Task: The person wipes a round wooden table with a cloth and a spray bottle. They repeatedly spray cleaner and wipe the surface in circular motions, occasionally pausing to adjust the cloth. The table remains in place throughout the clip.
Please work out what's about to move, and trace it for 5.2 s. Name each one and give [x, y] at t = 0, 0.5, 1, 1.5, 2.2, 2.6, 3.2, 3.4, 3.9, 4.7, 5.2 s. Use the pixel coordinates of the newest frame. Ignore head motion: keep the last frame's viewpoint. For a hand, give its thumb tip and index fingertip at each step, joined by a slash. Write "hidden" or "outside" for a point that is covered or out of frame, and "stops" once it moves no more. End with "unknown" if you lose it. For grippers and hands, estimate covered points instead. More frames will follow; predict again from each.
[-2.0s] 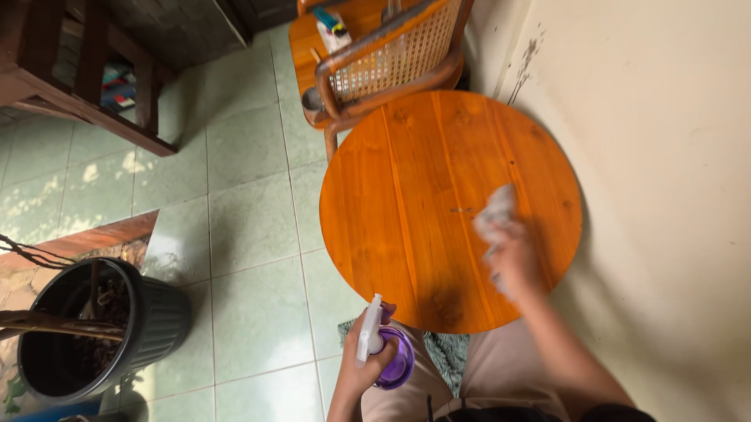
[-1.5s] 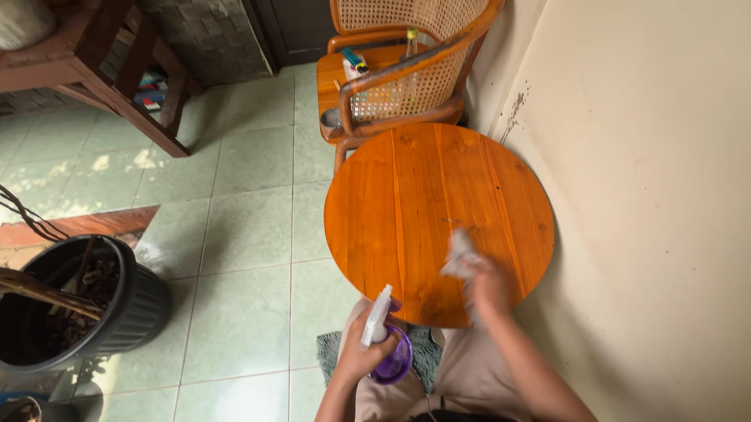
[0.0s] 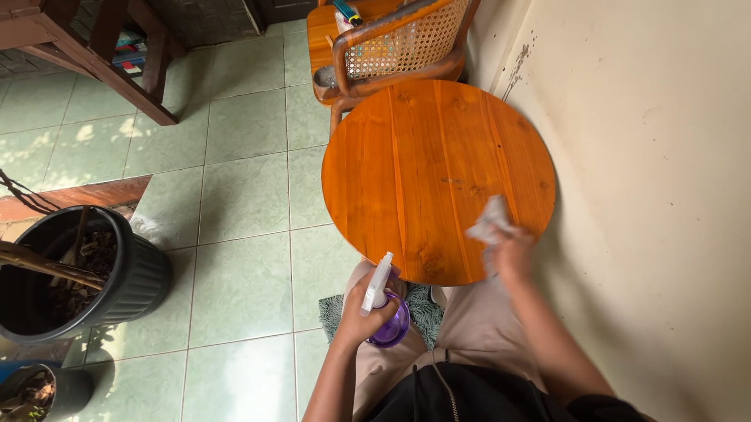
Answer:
grey cleaning cloth: [492, 225] [485, 215] [481, 223] [430, 258] [484, 227] [467, 238] [420, 262] [419, 262] [485, 234] [515, 192] [453, 256]
purple spray bottle: [385, 311] [387, 311] [390, 316] [399, 316] [391, 320] [394, 323] [396, 324] [397, 325] [389, 317] [389, 303] [397, 313]
left hand: [390, 298]/[397, 277] [397, 303]/[399, 275] [396, 306]/[400, 278] [408, 307]/[415, 282] [399, 311]/[404, 285] [401, 315]/[407, 289] [404, 316]/[411, 289] [405, 317]/[412, 290] [397, 310]/[404, 285] [396, 296]/[401, 272] [405, 306]/[411, 281]
right hand: [491, 236]/[493, 232] [497, 206]/[512, 191] [466, 236]/[477, 204] [437, 288]/[426, 258] [486, 244]/[491, 224] [464, 260]/[469, 241] [420, 297]/[410, 266] [420, 297]/[412, 264] [485, 259]/[488, 227] [514, 211]/[516, 186] [461, 275]/[455, 253]

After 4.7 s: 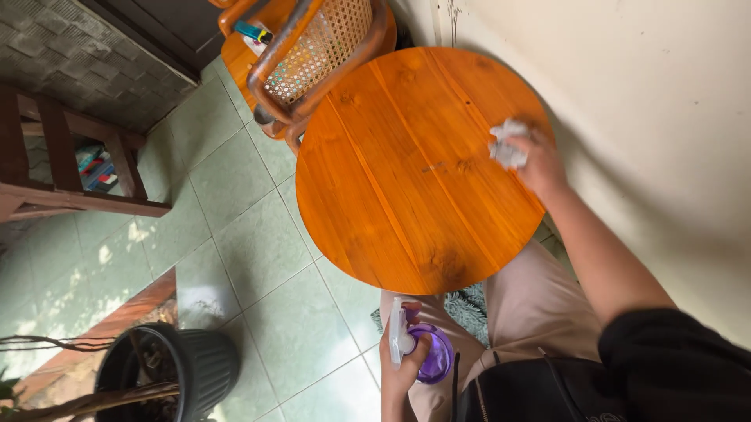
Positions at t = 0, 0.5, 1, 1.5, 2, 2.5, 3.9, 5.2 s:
grey cleaning cloth: [509, 144] [471, 251] [486, 187] [468, 181] [417, 252] [526, 160] [350, 191] [517, 178]
purple spray bottle: [420, 348] [431, 363] [431, 364] [433, 366] [432, 363] [428, 357] [384, 323] [420, 274]
left hand: [424, 337]/[419, 308] [437, 350]/[432, 319] [438, 354]/[433, 322] [438, 353]/[432, 323] [439, 349]/[432, 320] [434, 345]/[428, 315] [388, 313]/[379, 286] [426, 264]/[422, 246]
right hand: [517, 165]/[507, 139] [487, 267]/[471, 248] [500, 180]/[503, 150] [467, 208]/[457, 187] [443, 269]/[421, 263] [531, 190]/[515, 169] [356, 191]/[345, 180] [529, 205]/[513, 184]

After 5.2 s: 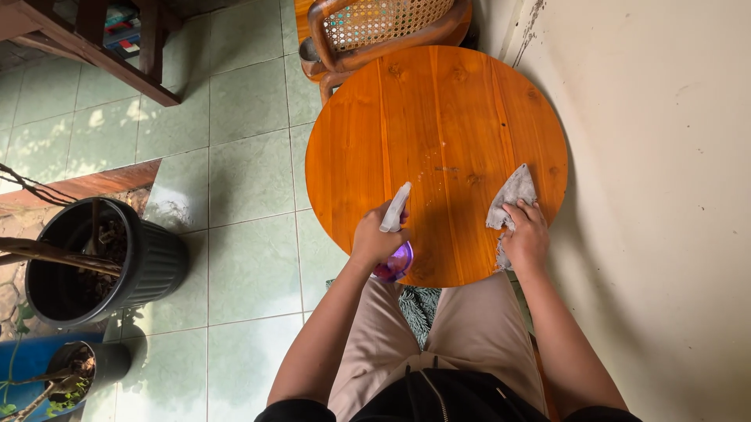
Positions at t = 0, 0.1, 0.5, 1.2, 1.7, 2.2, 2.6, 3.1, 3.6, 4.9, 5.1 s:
grey cleaning cloth: [513, 203] [511, 204] [374, 234] [530, 151] [317, 197] [532, 119] [304, 162] [506, 78] [310, 116] [491, 158] [338, 222]
purple spray bottle: [392, 244] [387, 249] [343, 275] [333, 282] [334, 273] [328, 269] [329, 253] [317, 239] [314, 230] [331, 267] [329, 285]
left hand: [401, 237]/[404, 221] [395, 243]/[400, 219] [350, 267]/[350, 240] [340, 276]/[345, 250] [339, 266]/[342, 240] [334, 262]/[338, 238] [334, 246]/[337, 224] [322, 233]/[326, 218] [320, 228]/[322, 210] [339, 262]/[341, 235] [337, 278]/[339, 248]
right hand: [512, 232]/[508, 206] [511, 232]/[507, 207] [393, 262]/[374, 252] [534, 174]/[524, 149] [327, 209]/[313, 203] [531, 139]/[526, 114] [325, 178]/[301, 168] [507, 73]/[506, 71] [328, 133]/[311, 128] [482, 186]/[476, 170] [348, 246]/[342, 250]

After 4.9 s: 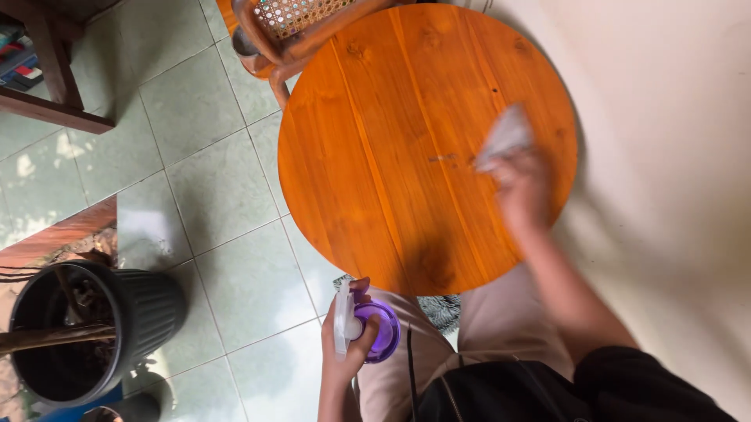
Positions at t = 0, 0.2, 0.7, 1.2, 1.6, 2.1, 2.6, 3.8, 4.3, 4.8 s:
grey cleaning cloth: [505, 142] [352, 260] [541, 193] [402, 271] [490, 184] [515, 160] [408, 218] [531, 63] [288, 178] [519, 47]
purple spray bottle: [366, 328] [372, 357] [385, 383] [430, 385] [428, 386] [413, 374] [396, 355] [380, 325] [373, 310] [376, 300]
left hand: [372, 319]/[365, 285] [379, 346]/[371, 309] [390, 371]/[382, 333] [440, 374]/[436, 342] [438, 375]/[437, 339] [424, 363]/[421, 328] [404, 343]/[399, 310] [387, 314]/[382, 283] [380, 300]/[374, 273] [383, 290]/[378, 263]
right hand: [500, 176]/[490, 160] [371, 285]/[365, 290] [541, 214]/[530, 200] [415, 308]/[405, 295] [499, 192]/[494, 191] [514, 196]/[505, 171] [416, 236]/[414, 227] [522, 83]/[520, 67] [292, 183]/[283, 181] [525, 60]/[513, 51]

